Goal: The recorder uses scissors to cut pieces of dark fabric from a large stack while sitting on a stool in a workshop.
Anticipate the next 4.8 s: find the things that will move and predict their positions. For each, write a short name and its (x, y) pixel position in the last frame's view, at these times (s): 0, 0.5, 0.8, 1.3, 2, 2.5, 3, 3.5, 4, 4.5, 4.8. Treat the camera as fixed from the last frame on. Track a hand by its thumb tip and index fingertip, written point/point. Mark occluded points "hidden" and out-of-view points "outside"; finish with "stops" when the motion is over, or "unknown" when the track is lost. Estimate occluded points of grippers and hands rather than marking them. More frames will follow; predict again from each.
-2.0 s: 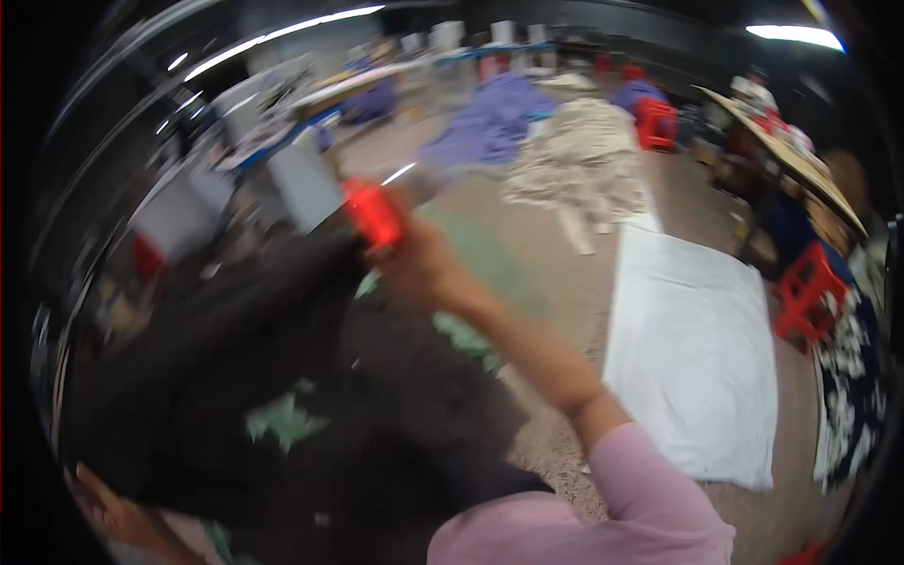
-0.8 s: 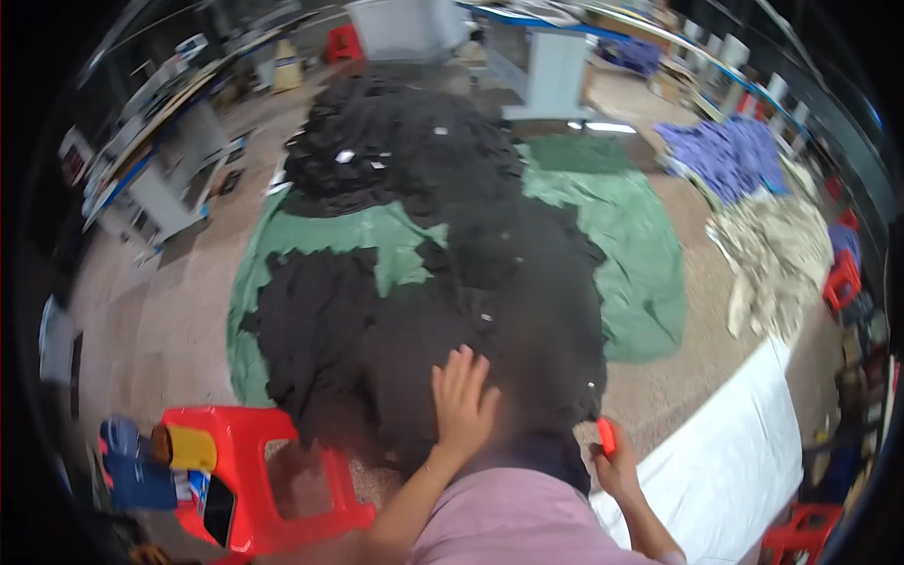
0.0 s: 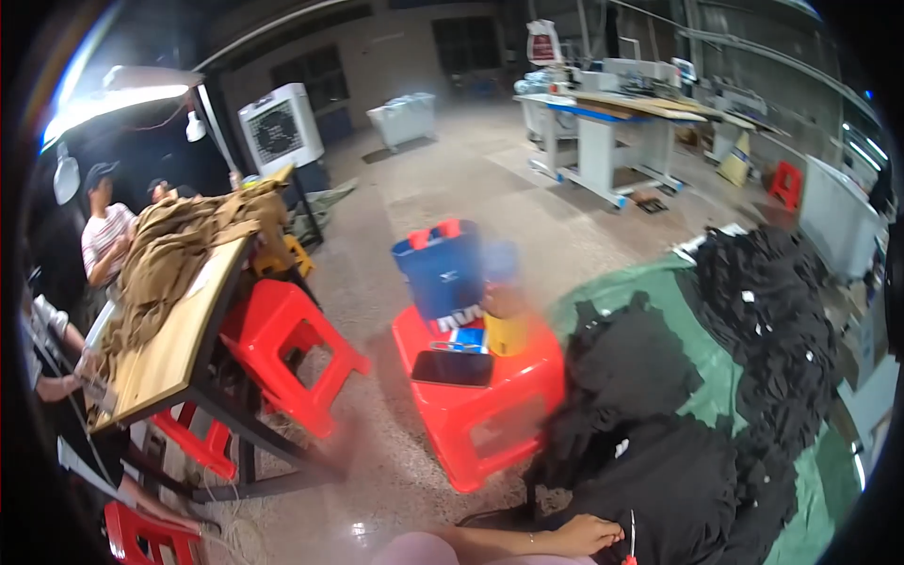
red-handled tool with metal tip: (630, 557) (652, 511) (636, 507) (649, 510) stops
left hand: (616, 538)/(621, 535) (608, 531)/(616, 528) (610, 532)/(617, 531) (612, 529)/(618, 528) (609, 531)/(619, 529) (610, 532)/(619, 528) (347, 287)/(300, 267) (231, 278)/(216, 276) (162, 308)/(188, 247) (168, 312)/(181, 280) (176, 313)/(196, 275)
right hand: outside outside/(639, 548) (617, 561)/(630, 547) (627, 564)/(640, 554) (625, 561)/(638, 549) outside/(634, 555) (627, 558)/(640, 547) stops

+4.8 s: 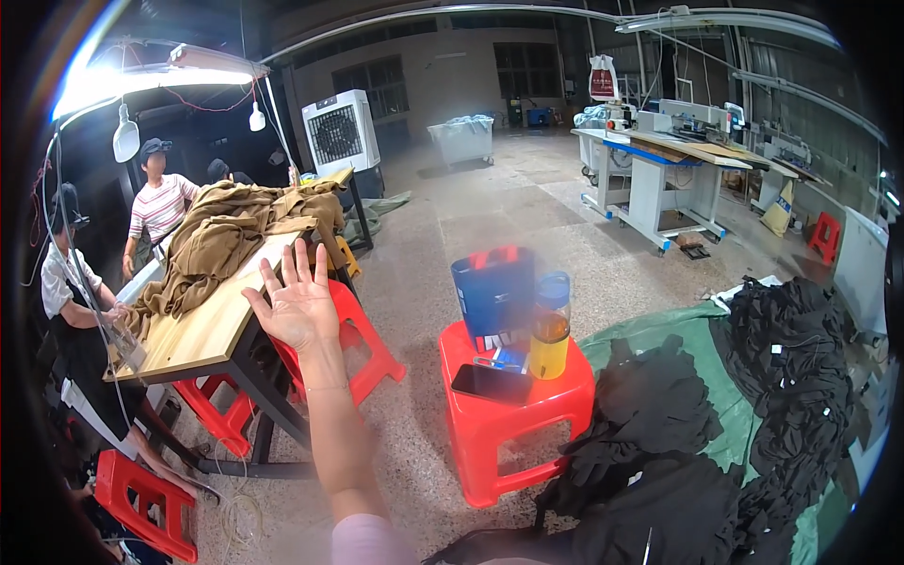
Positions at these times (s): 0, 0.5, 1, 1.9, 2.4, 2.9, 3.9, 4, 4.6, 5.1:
red-handled tool with metal tip: (648, 547) (647, 550) (646, 554) outside outside outside outside outside outside outside
black garment: (667, 511) (667, 511) (667, 511) (667, 511) (679, 553) (676, 546) (676, 546) (673, 546) (675, 537) (676, 539)
left hand: (240, 288)/(262, 258) (440, 389)/(460, 326) (252, 294)/(278, 261) (620, 529)/(625, 531) (686, 548)/(710, 515) (673, 548)/(697, 511) (697, 530)/(713, 527) (690, 531)/(702, 530) (697, 525)/(702, 517) (693, 524)/(707, 513)

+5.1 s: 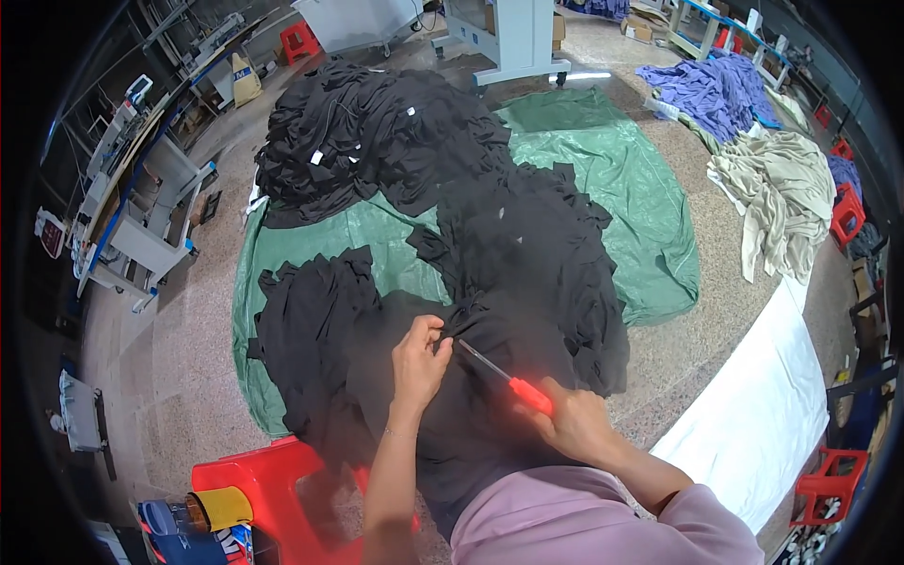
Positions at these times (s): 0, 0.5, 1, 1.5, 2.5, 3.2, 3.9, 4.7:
red-handled tool with metal tip: (525, 391) (585, 387) (565, 426) (551, 423) (543, 424) (608, 385) (616, 311) hidden
black garment: (455, 381) (457, 374) (463, 379) (460, 378) (461, 375) (468, 367) (441, 365) (311, 342)
left hand: (447, 342)/(437, 325) (462, 402)/(466, 396) (478, 375)/(478, 361) (466, 371)/(465, 366) (461, 376)/(460, 372) (484, 305)/(477, 301) (573, 390)/(576, 378) (113, 279)/(113, 263)
right hand: (515, 407)/(545, 398) (568, 402)/(585, 390) (554, 440)/(574, 427) (542, 441)/(567, 427) (534, 441)/(561, 431) (587, 395)/(599, 383) (615, 344)/(616, 322) (492, 299)/(486, 277)

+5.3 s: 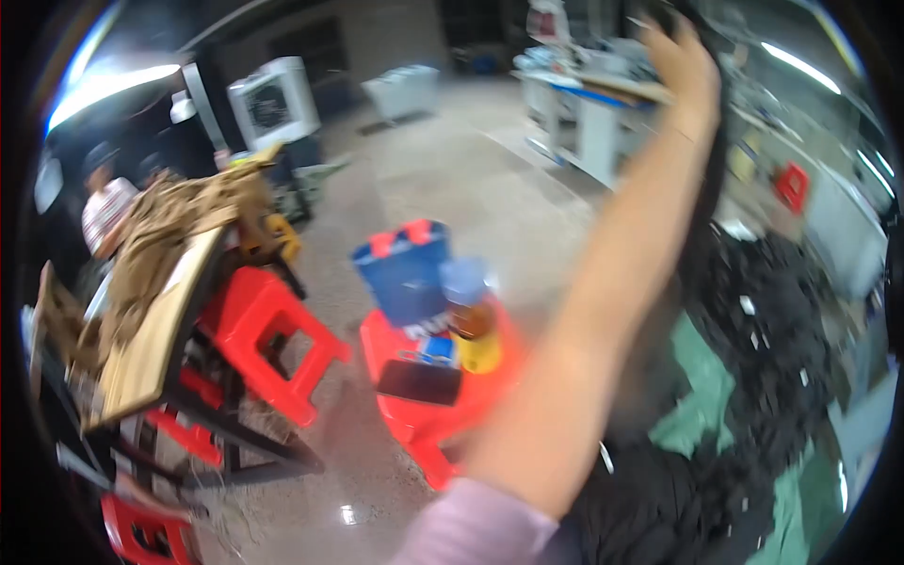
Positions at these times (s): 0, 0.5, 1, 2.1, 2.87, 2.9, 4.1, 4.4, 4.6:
black garment: (685, 254) (601, 391) (614, 352) (631, 400) stops
black garment: hidden (636, 534) (636, 534) (636, 534) (647, 538) (651, 536) (720, 503) (701, 517) (650, 501)
left hand: (680, 28)/(670, 22) (568, 429)/(570, 427) (646, 238)/(647, 239) (654, 504)/(658, 501) (675, 534)/(690, 528) (677, 535)/(688, 530) (751, 419)/(753, 384) (768, 432)/(773, 364) (725, 437)/(751, 418)
right hand: (703, 534)/(721, 521) outside outside outside outside outside unknown

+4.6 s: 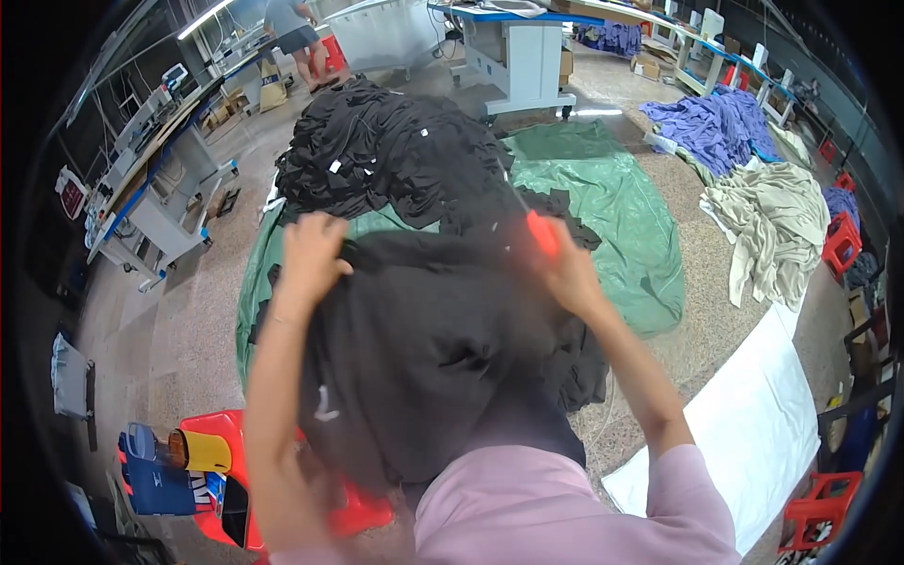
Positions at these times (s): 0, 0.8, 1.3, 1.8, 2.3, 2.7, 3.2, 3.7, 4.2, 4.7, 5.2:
red-handled tool with metal tip: (541, 230) (529, 412) (519, 414) (513, 410) (554, 402) (548, 401) (542, 401) (542, 402) (556, 395) (559, 392) (564, 386)
black garment: (417, 346) (453, 358) (452, 359) (451, 359) (451, 360) (446, 361) stops
left hand: (358, 264)/(348, 232) (460, 365)/(453, 350) (456, 359)/(447, 355) (458, 360)/(448, 358) (482, 343)/(483, 334) (478, 347)/(479, 341) (473, 350)/(475, 345) (471, 351)/(469, 346) (486, 353)/(480, 335) (498, 332)/(502, 324) (494, 365)/(493, 349)
right hand: (543, 265)/(549, 226) (527, 430)/(530, 396) (516, 428)/(525, 406) (510, 426)/(526, 412) (545, 413)/(557, 400) (540, 413)/(554, 403) (535, 414)/(553, 406) (533, 412)/(551, 405) (543, 405)/(557, 397) (551, 403)/(564, 397) (554, 395)/(566, 383)

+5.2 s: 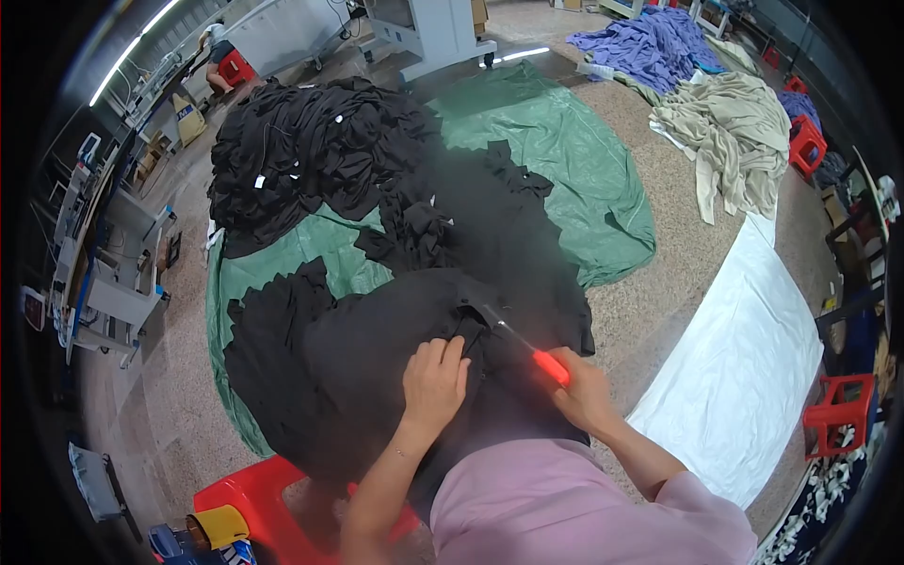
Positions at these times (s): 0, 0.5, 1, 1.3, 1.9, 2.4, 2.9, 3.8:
red-handled tool with metal tip: (547, 363) (562, 363) (544, 362) (542, 368) (514, 376) (498, 374) (496, 389) (510, 422)
black garment: (410, 360) (413, 358) (420, 359) (424, 362) (438, 355) (443, 320) (435, 345) (409, 370)
left hand: (464, 358)/(459, 341) (483, 318)/(473, 317) (456, 295)/(463, 303) (451, 291)/(462, 302) (416, 316)/(408, 340) (410, 329)/(409, 334) (405, 341)/(398, 351) (419, 341)/(419, 355)
right hand: (538, 375)/(549, 358) (550, 376)/(562, 363) (535, 374)/(556, 367) (529, 381)/(553, 373) (508, 390)/(525, 379) (494, 388)/(510, 375) (498, 406)/(509, 389) (526, 437)/(527, 417)

